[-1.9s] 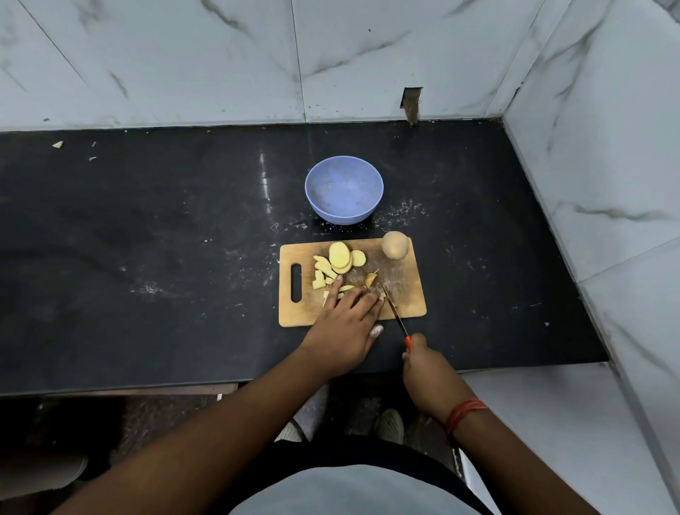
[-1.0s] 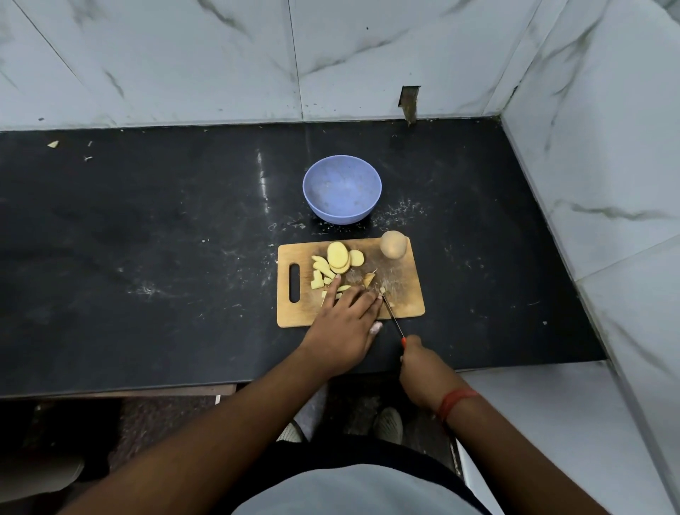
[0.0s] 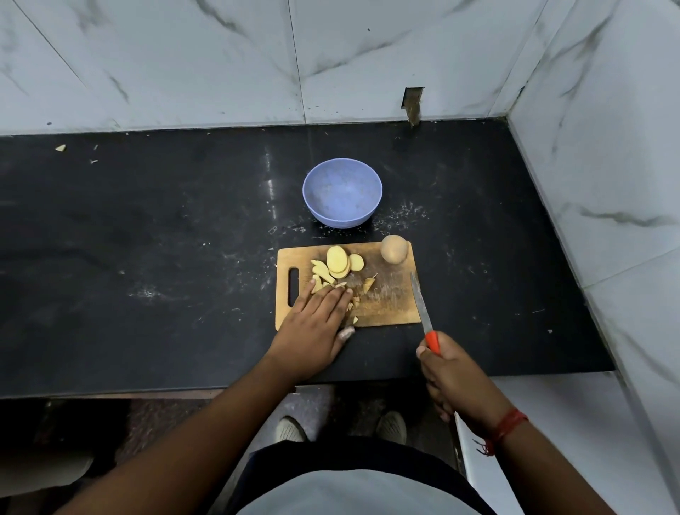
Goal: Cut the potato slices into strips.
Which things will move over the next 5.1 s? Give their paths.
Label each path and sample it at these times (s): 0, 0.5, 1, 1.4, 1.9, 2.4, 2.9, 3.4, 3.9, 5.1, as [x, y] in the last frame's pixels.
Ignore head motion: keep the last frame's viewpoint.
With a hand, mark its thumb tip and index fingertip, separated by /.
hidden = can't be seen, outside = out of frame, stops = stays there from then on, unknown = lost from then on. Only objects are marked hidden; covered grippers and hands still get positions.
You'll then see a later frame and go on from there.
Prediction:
orange-handled knife: [426, 317] [420, 307] [398, 314] [393, 312] [401, 319] [392, 316] [397, 329] [438, 306] [430, 297] [396, 304]
small potato slice: [356, 262] [356, 262] [356, 262] [356, 262] [356, 262] [356, 262] [356, 262] [356, 262] [360, 253] [377, 283]
left hand: [351, 326]/[344, 289] [383, 311]/[373, 281] [366, 321]/[367, 292] [364, 322]/[366, 294] [367, 324]/[366, 294] [368, 324]/[365, 295] [371, 324]/[365, 295] [371, 326]/[370, 295] [373, 273]/[363, 253] [377, 317]/[373, 283]
right hand: [418, 347]/[421, 361] [412, 335]/[414, 346] [398, 338]/[402, 340] [404, 344]/[403, 331] [406, 347]/[409, 347] [405, 348]/[403, 335] [398, 357]/[403, 364] [428, 330]/[430, 339] [419, 323]/[421, 334] [404, 328]/[402, 320]

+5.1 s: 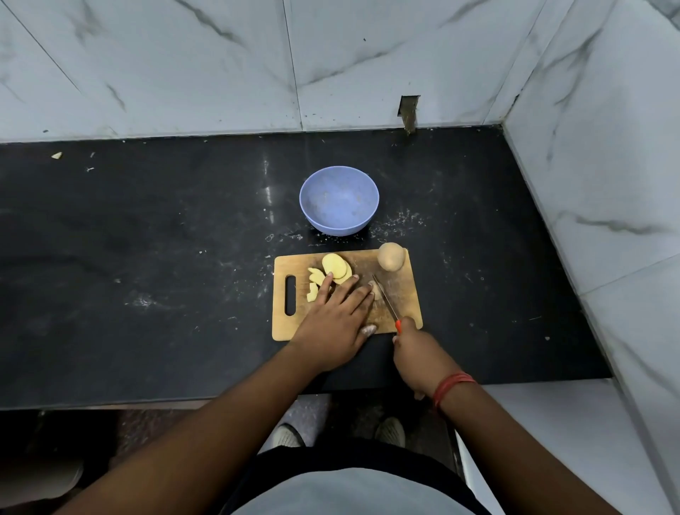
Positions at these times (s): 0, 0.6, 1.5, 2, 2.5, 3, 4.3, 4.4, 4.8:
orange-handled knife: [393, 312] [388, 309] [391, 315] [385, 309] [413, 344] [413, 331] [404, 324] [399, 323] [392, 316]
right hand: [401, 337]/[399, 329] [394, 340]/[394, 323] [399, 342]/[400, 335] [391, 340]/[391, 323] [413, 372]/[420, 378] [415, 358]/[419, 362] [410, 355]/[412, 351] [404, 347]/[407, 347] [401, 344]/[401, 336]

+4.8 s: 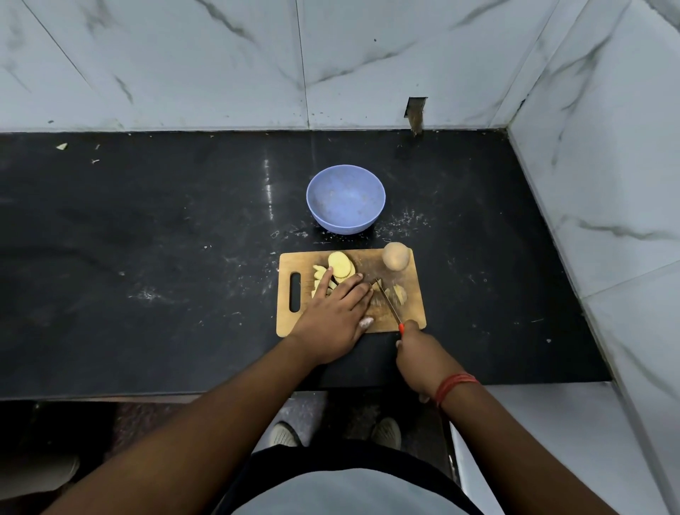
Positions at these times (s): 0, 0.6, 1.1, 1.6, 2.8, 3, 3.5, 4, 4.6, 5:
orange-handled knife: [396, 315] [397, 326] [446, 333] [451, 328] [413, 326] [407, 312] [408, 326] [407, 330] [402, 327] [436, 337]
small potato slice: [377, 288] [374, 285] [383, 292] hidden [395, 297] [395, 297] [396, 299] [391, 297] [393, 297] hidden
left hand: [370, 317]/[368, 288] [373, 318]/[367, 288] [371, 312]/[366, 287] [384, 316]/[378, 296] [393, 329]/[391, 296] [392, 331]/[390, 296] [396, 333]/[391, 296] [391, 330]/[388, 295] [390, 329]/[386, 296] [401, 330]/[403, 297]
right hand: [405, 343]/[405, 335] [408, 363]/[409, 350] [439, 358]/[443, 365] [445, 351]/[447, 356] [418, 358]/[418, 351] [410, 346]/[412, 330] [409, 360]/[411, 344] [409, 364]/[414, 360] [405, 362]/[408, 347] [423, 363]/[429, 372]

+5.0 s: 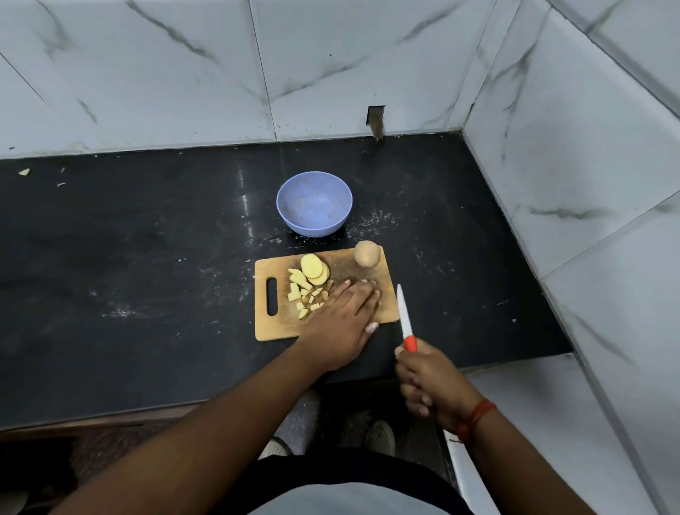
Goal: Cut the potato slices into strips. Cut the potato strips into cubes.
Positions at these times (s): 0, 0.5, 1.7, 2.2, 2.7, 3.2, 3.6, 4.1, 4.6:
orange-handled knife: [407, 324] [421, 306] [417, 281] [400, 276] [406, 285] [396, 311] [393, 308] [384, 305] [391, 328]
large oval potato slice: [311, 265] [311, 265] [311, 265] [311, 265] [311, 265] [374, 292] stops
left hand: [376, 322]/[376, 291] [350, 317]/[346, 293] [362, 319]/[362, 289] [298, 303]/[297, 286] [300, 295]/[296, 293] [371, 331]/[369, 304] [368, 329]/[367, 296] stops
right hand: [397, 349]/[403, 357] [410, 330]/[414, 340] [401, 302]/[402, 311] [386, 300]/[387, 311] [392, 308]/[393, 320] [393, 330]/[396, 337] [393, 327]/[398, 335] [389, 330]/[391, 320] [397, 362]/[400, 350]

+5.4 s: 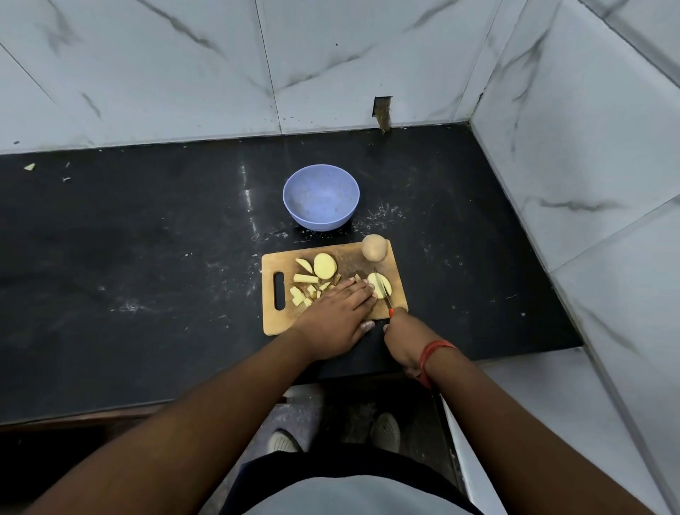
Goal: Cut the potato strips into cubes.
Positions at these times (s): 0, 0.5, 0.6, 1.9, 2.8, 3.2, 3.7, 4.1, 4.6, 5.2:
orange-handled knife: [388, 301] [400, 331] [399, 320] [402, 335] [407, 273] [381, 266] [389, 299] [384, 301] [394, 319] [376, 301]
left hand: [372, 319]/[374, 292] [371, 320]/[372, 292] [369, 319]/[370, 291] [369, 320]/[369, 291] [368, 301]/[366, 282] [367, 326]/[367, 295] [366, 325]/[367, 294] [366, 325]/[371, 292] [366, 323]/[368, 291] [360, 327]/[366, 291]
right hand: [391, 326]/[392, 314] [407, 364]/[409, 361] [403, 347]/[405, 348] [397, 359]/[404, 366] [388, 299]/[385, 291] [389, 289]/[376, 275] [394, 314]/[398, 318] [385, 328]/[387, 319] [399, 344]/[402, 347] [378, 330]/[382, 321]

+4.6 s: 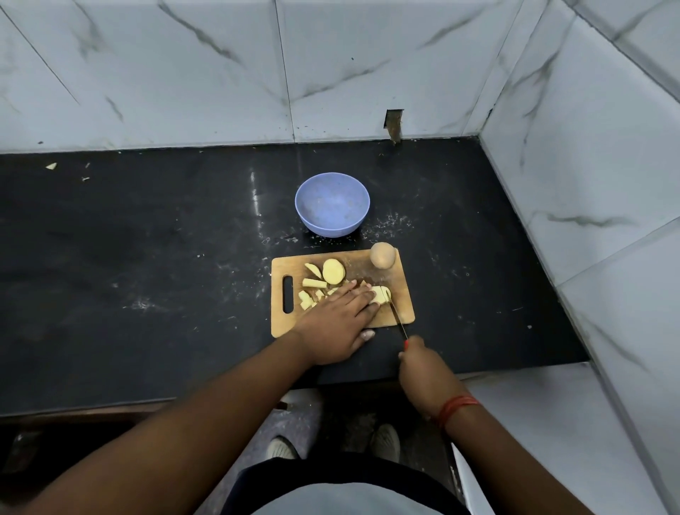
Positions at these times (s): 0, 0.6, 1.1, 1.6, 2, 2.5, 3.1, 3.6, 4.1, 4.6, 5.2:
orange-handled knife: [401, 326] [383, 308] [396, 333] [385, 319] [380, 312] [386, 332] [424, 310] [418, 293] [392, 286] [348, 271] [405, 260]
large oval potato slice: [379, 295] [380, 295] [378, 296] [378, 296] [379, 296] [378, 296] [360, 298] [346, 299] [346, 299] [346, 299] hidden
thick pale potato strip: [314, 284] [314, 284] [314, 284] [314, 284] [314, 284] [314, 284] [314, 284] [314, 284] [314, 284] [304, 271] [378, 289]
left hand: [373, 329]/[375, 298] [367, 333]/[374, 297] [364, 331]/[369, 301] [359, 330]/[364, 300] [359, 330]/[365, 301] [361, 331]/[364, 301] [401, 331]/[400, 293] [338, 297]/[328, 287] [318, 295]/[314, 289] [303, 284]/[304, 279] [377, 313]/[373, 295]
right hand: [405, 351]/[408, 354] [384, 337]/[388, 328] [405, 366]/[404, 360] [393, 346]/[395, 339] [385, 347]/[383, 341] [397, 370]/[401, 357] [415, 332]/[419, 344] [412, 315]/[416, 329] [394, 305]/[391, 309] [360, 288]/[353, 282] [398, 282]/[390, 281]

